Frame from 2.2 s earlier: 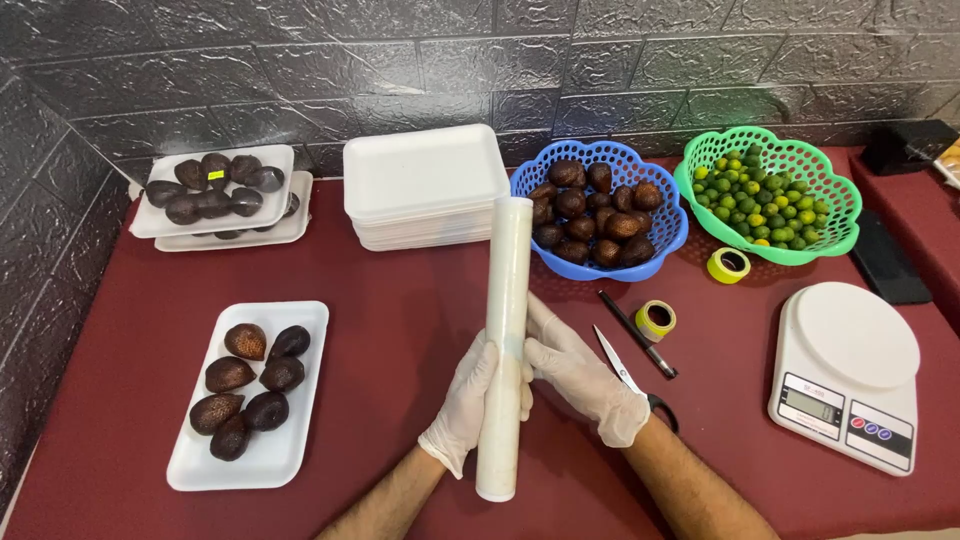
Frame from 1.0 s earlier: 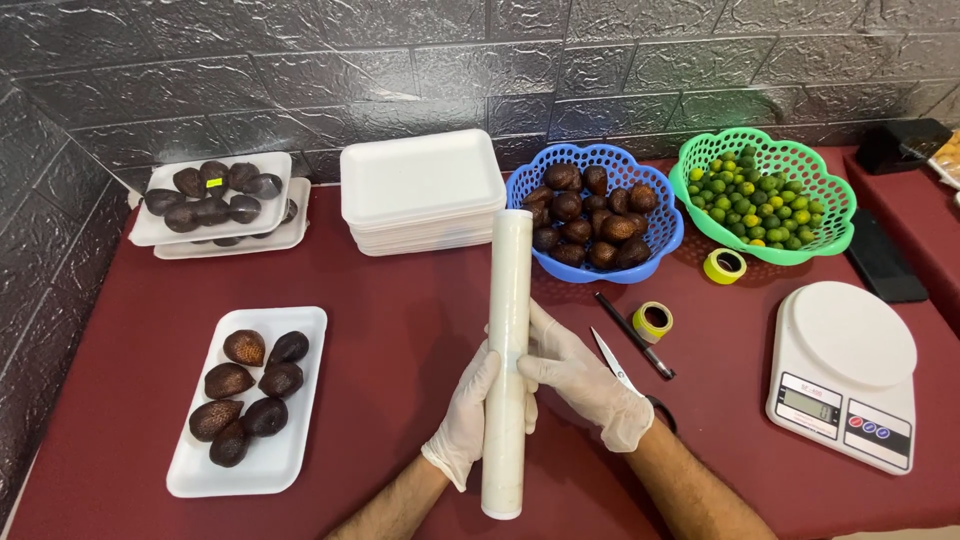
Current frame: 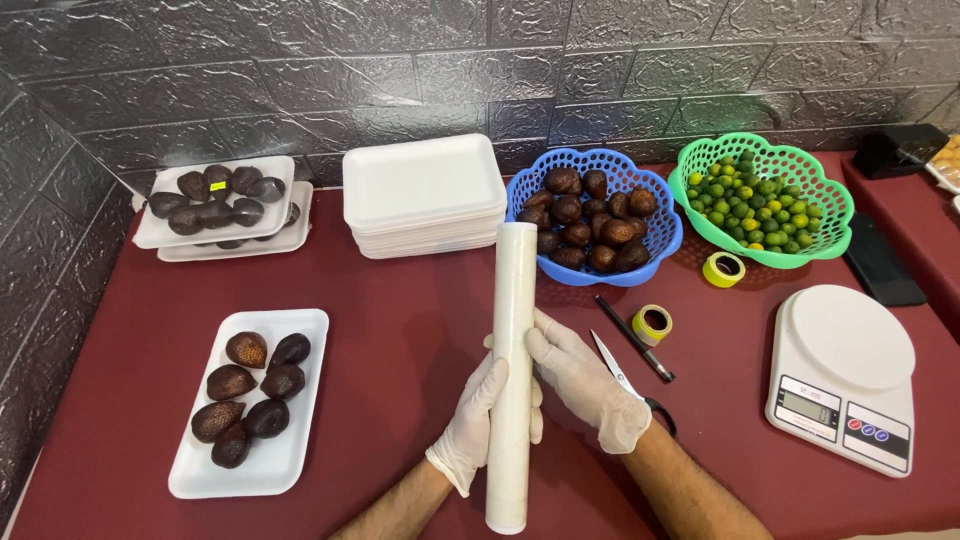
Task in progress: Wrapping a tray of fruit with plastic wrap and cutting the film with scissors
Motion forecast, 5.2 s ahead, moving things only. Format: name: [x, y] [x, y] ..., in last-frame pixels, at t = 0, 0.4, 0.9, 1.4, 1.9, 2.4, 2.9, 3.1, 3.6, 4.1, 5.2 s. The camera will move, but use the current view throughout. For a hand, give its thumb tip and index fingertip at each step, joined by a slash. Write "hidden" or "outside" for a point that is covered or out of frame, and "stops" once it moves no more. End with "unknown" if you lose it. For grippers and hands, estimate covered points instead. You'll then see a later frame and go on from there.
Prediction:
roll of plastic wrap: [511, 369] [525, 381] [519, 383] [520, 385] [529, 397] stops
left hand: [501, 359]/[532, 357] [524, 378]/[544, 360] [517, 376]/[541, 370] [515, 375]/[541, 375] [531, 386]/[552, 372] [525, 388]/[548, 383] [527, 393]/[551, 379] [534, 390]/[553, 374] stops
right hand: [528, 331]/[493, 322] [510, 336]/[501, 323] [532, 322]/[495, 340] [545, 314]/[494, 342] [530, 316]/[510, 314] [543, 315]/[510, 313] [550, 288]/[522, 281] [524, 317]/[543, 252] [548, 288]/[529, 254] [536, 298]/[557, 229] [533, 271]/[525, 237]

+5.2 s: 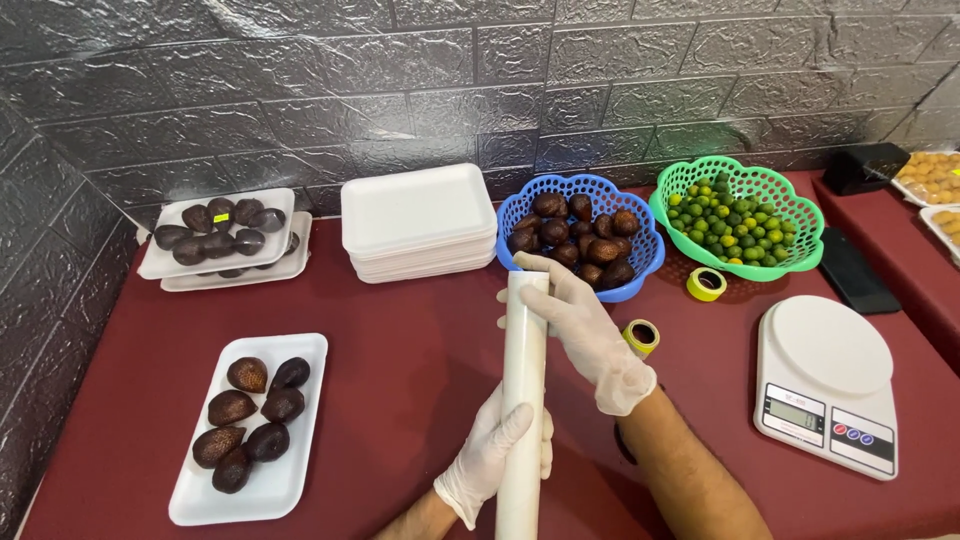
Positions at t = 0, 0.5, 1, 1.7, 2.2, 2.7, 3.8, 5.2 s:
roll of plastic wrap: [523, 409] [520, 409] [520, 409] [519, 409] [518, 410] [511, 406] [507, 404] [499, 405]
left hand: [528, 407]/[544, 393] [524, 406]/[540, 398] [526, 408]/[542, 399] [521, 405]/[542, 395] [520, 404]/[541, 393] [509, 400]/[533, 388] [503, 395]/[529, 386] [490, 386]/[527, 385]
right hand: [520, 288]/[513, 257] [540, 271]/[511, 250] [546, 273]/[511, 254] [551, 281]/[518, 249] [542, 285]/[518, 249] [526, 320]/[491, 298] [509, 341]/[489, 325] [510, 379]/[480, 341]

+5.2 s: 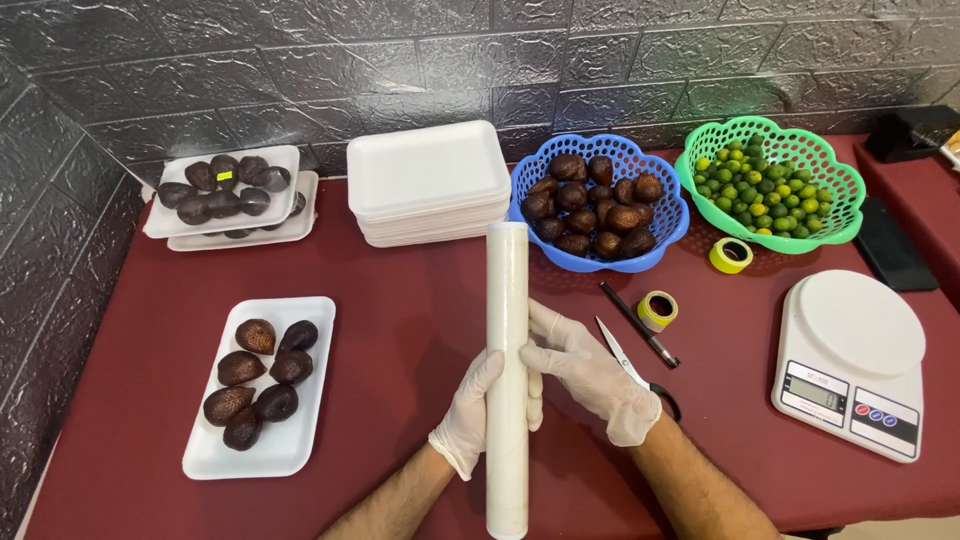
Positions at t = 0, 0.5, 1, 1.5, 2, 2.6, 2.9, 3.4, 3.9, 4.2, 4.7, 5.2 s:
roll of plastic wrap: [507, 374] [502, 369] [495, 367] [486, 359] [477, 355] [472, 353] [468, 353] [450, 342] [443, 341] [433, 336] [427, 335] [420, 333]
left hand: [498, 354]/[537, 354] [491, 344]/[531, 350] [485, 340]/[524, 342] [477, 330]/[509, 331] [468, 322]/[498, 334] [463, 325]/[498, 332] [456, 321]/[495, 327] [435, 315]/[472, 315] [423, 307]/[464, 312] [415, 304]/[455, 306] [407, 302]/[448, 305] [403, 300]/[445, 303]
right hand: [519, 348]/[489, 307] [519, 388]/[487, 288] [492, 384]/[495, 282] [482, 427]/[497, 294] [473, 402]/[483, 295] [471, 454]/[493, 304] [474, 439]/[492, 301] [466, 449]/[485, 316] [468, 427]/[477, 319] [472, 448]/[477, 320] [463, 445]/[467, 326] [463, 467]/[461, 324]

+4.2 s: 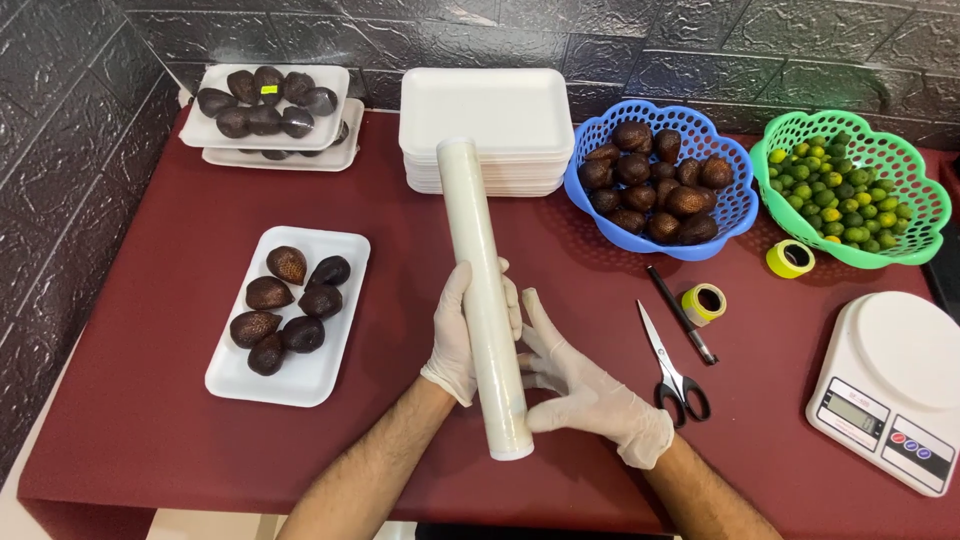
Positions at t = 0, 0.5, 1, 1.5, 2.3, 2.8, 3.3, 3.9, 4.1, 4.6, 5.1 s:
roll of plastic wrap: [483, 299] [477, 296] [473, 293] [472, 293] [437, 263] [460, 270] [464, 264] [479, 273] [475, 270] [483, 280] [502, 283]
left hand: [467, 262]/[506, 270] [460, 258]/[499, 268] [456, 255]/[497, 265] [454, 255]/[492, 263] [432, 257]/[449, 246] [519, 290]/[487, 264] [528, 293]/[491, 254] [502, 295]/[516, 263] [502, 296]/[511, 263] [494, 307]/[516, 271] [525, 314]/[537, 284]
right hand: [519, 421]/[531, 289] [512, 418]/[518, 293] [513, 441]/[516, 290] [528, 423]/[518, 301] [523, 357]/[515, 361] [565, 326]/[552, 331] [568, 322]/[557, 328] [575, 317]/[564, 326] [579, 318]/[566, 325] [569, 322]/[558, 334] [589, 296]/[570, 277]

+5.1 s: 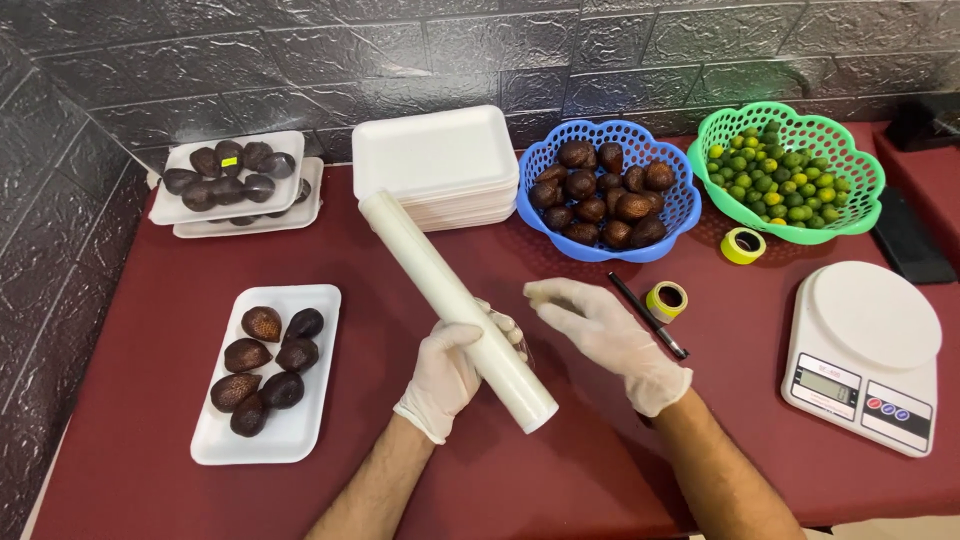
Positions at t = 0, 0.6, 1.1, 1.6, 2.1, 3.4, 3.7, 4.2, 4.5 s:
roll of plastic wrap: [458, 309] [471, 307] [472, 309] [466, 327] [458, 329] [473, 339] [475, 339] [471, 336] [465, 335]
left hand: [482, 336]/[492, 305] [514, 345]/[512, 309] [495, 354]/[498, 303] [482, 326]/[479, 310] [484, 317]/[480, 312] [510, 327]/[494, 322] [514, 328]/[494, 323] [513, 324]/[494, 312] [494, 315]/[480, 308]
right hand: [542, 308]/[524, 293] [496, 312]/[492, 320] [511, 301]/[512, 315] [505, 316]/[503, 326] [502, 322]/[499, 331] [478, 289]/[475, 290] [491, 278]/[483, 285] [488, 302]/[484, 309] [492, 298]/[491, 303]

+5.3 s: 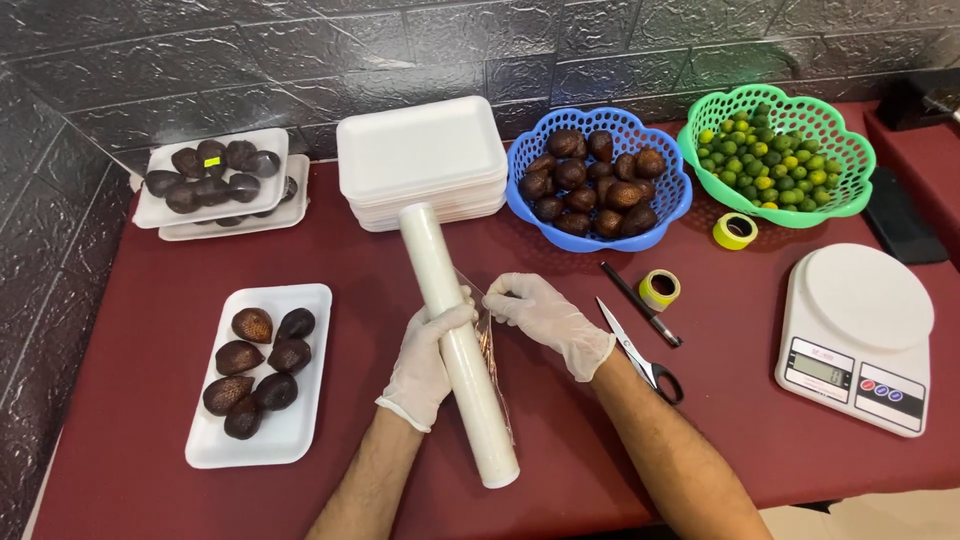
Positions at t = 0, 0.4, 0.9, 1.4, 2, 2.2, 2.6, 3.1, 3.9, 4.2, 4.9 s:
roll of plastic wrap: [456, 341] [464, 348] [473, 352] stops
left hand: [480, 314]/[469, 292] [491, 310]/[479, 303] [499, 317]/[485, 309] [506, 316]/[491, 310] [504, 316]/[488, 312] [503, 315]/[487, 311] [499, 316]/[485, 308] [501, 319]/[488, 302] [498, 317]/[486, 309] [498, 319]/[486, 307] [474, 314]/[479, 305]
right hand: [486, 303]/[485, 309] [491, 300]/[482, 300] [471, 270]/[469, 264] [480, 270]/[474, 275] [479, 284]/[474, 282] [482, 284]/[478, 284] [497, 277]/[490, 284] [489, 280]/[486, 289] [467, 253]/[465, 253] [482, 244]/[477, 252] [510, 258]/[505, 265]

